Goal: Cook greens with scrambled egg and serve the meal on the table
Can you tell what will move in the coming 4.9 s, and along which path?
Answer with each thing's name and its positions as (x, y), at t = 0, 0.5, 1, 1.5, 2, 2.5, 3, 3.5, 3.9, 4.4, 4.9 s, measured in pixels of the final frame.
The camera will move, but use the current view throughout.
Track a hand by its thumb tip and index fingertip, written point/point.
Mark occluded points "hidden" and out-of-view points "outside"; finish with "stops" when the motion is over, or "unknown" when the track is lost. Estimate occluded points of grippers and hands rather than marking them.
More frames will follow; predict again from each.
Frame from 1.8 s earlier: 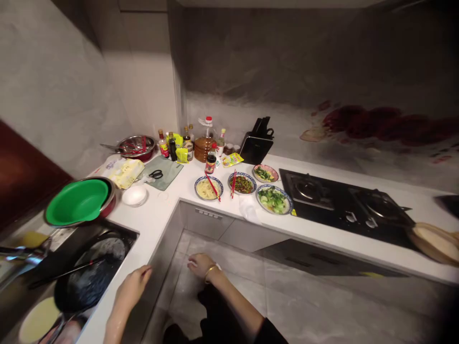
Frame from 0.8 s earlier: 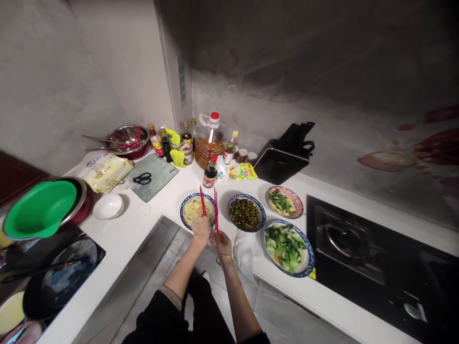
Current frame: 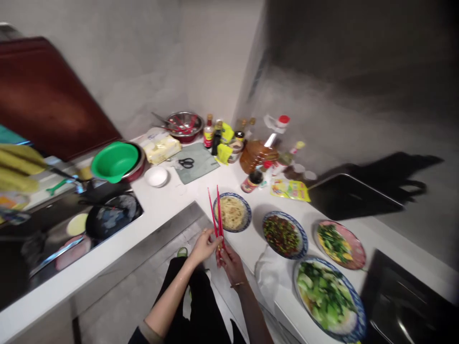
pair of red chopsticks: (213, 215) (94, 241) (83, 222) (97, 218) hidden hidden hidden hidden hidden hidden hidden
pair of red chopsticks: (219, 218) (95, 239) (87, 223) (104, 214) hidden hidden hidden hidden hidden hidden hidden
left hand: (223, 238)/(220, 235) (113, 241)/(117, 252) (91, 229)/(92, 225) (157, 229)/(160, 225) (213, 222)/(214, 219) outside unknown
right hand: (220, 249)/(216, 248) (95, 254)/(104, 257) (77, 247)/(83, 245) (155, 244)/(154, 248) (321, 337)/(321, 340) outside unknown

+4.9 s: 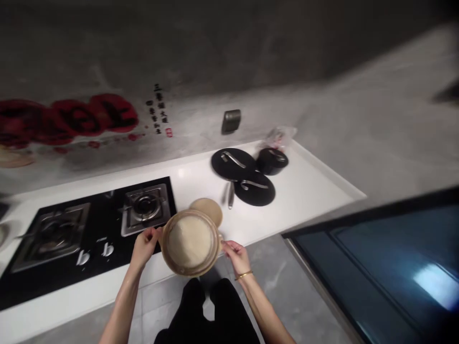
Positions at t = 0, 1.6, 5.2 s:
beige clay pot: (190, 243) (308, 159) (302, 161)
beige and brown clay pot lid: (207, 209) (207, 209) (308, 157)
left hand: (163, 227)/(157, 240) (309, 171)/(301, 168) (251, 196)/(231, 196)
right hand: (223, 241)/(222, 247) (321, 152)/(315, 153) (316, 152)/(319, 150)

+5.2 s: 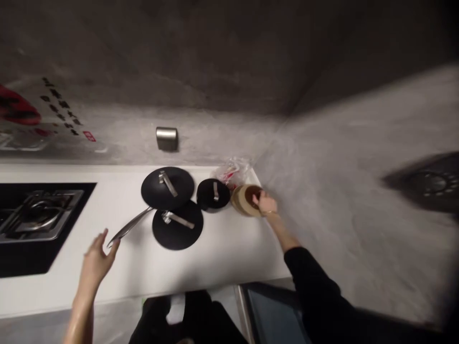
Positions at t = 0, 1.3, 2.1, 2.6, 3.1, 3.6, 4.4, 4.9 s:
left hand: (117, 237)/(106, 228) (251, 242)/(278, 276) outside outside outside outside unknown
right hand: (255, 195)/(262, 193) (274, 276)/(271, 268) outside outside outside unknown

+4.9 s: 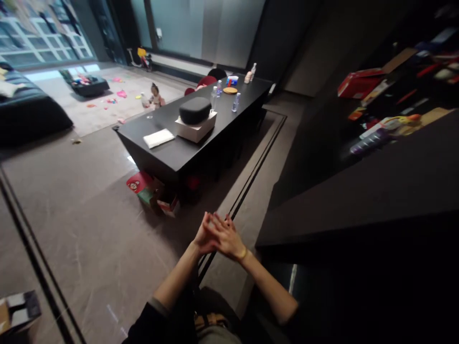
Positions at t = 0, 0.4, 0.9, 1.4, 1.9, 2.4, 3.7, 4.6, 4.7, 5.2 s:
white tissue: hidden hidden hidden hidden hidden hidden (239, 91) (238, 90) (240, 90) (249, 91)
round cork mat: (230, 90) (230, 90) (230, 90) (230, 90) (230, 90) (230, 90) (238, 89) (245, 82) stops
round cork mat: hidden hidden hidden hidden hidden hidden hidden (237, 94) (238, 95) (250, 98)
left hand: (206, 214)/(228, 221) (250, 158)/(260, 168) (244, 115)/(255, 115) (255, 88)/(259, 89) (280, 82)/(280, 82) (248, 85)/(247, 87) (237, 90)/(238, 92) (236, 89)/(237, 91) (239, 89)/(239, 91) (248, 90)/(247, 92)
right hand: (221, 225)/(219, 215) (274, 153)/(267, 152) (274, 112)/(265, 119) (282, 83)/(270, 84) (289, 81)/(280, 83) (257, 85)/(255, 87) (242, 85)/(239, 87) (243, 85)/(241, 87) (243, 86)/(241, 88) (248, 90)/(245, 90)

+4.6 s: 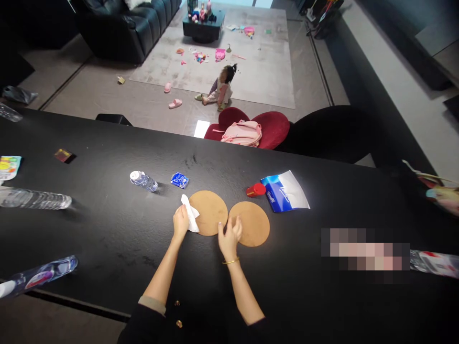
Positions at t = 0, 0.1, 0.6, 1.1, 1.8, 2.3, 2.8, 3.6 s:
white tissue: (190, 213) (189, 222) (211, 254) (186, 247) (176, 219) (138, 188) (104, 202) (70, 268)
round cork mat: (250, 224) (250, 224) (249, 223) (216, 209) (216, 207) (216, 207) (216, 207) hidden
round cork mat: (208, 212) (205, 216) (219, 256) (193, 247) (193, 246) (193, 246) (193, 246) hidden
round cork mat: hidden hidden (206, 210) (177, 205) (177, 201) stops
small blue packet: (180, 180) (180, 180) (180, 180) (180, 180) (232, 205) (281, 237) hidden hidden
small red container: (255, 190) (255, 190) (255, 190) (255, 190) (255, 190) (254, 188) (132, 183) (71, 200)
small water bottle with purple label: (144, 181) (144, 181) (144, 181) (144, 181) (144, 181) (138, 184) (120, 199) (65, 210)
small water bottle with purple label: (39, 275) (39, 275) (39, 275) (39, 275) (39, 275) (39, 275) (39, 275) (48, 266)
left hand: (184, 206)/(190, 210) (182, 216)/(189, 220) (210, 248)/(213, 244) (184, 236)/(188, 233) (173, 210)/(175, 207) (136, 192)/(134, 190) (116, 195)/(101, 193) (74, 257)/(67, 258)
right hand: (221, 224)/(230, 215) (215, 225)/(226, 217) (230, 243)/(244, 230) (198, 229)/(207, 215) (230, 215)/(230, 208) (249, 188)/(262, 181) (132, 185)/(128, 177) (79, 253)/(68, 243)

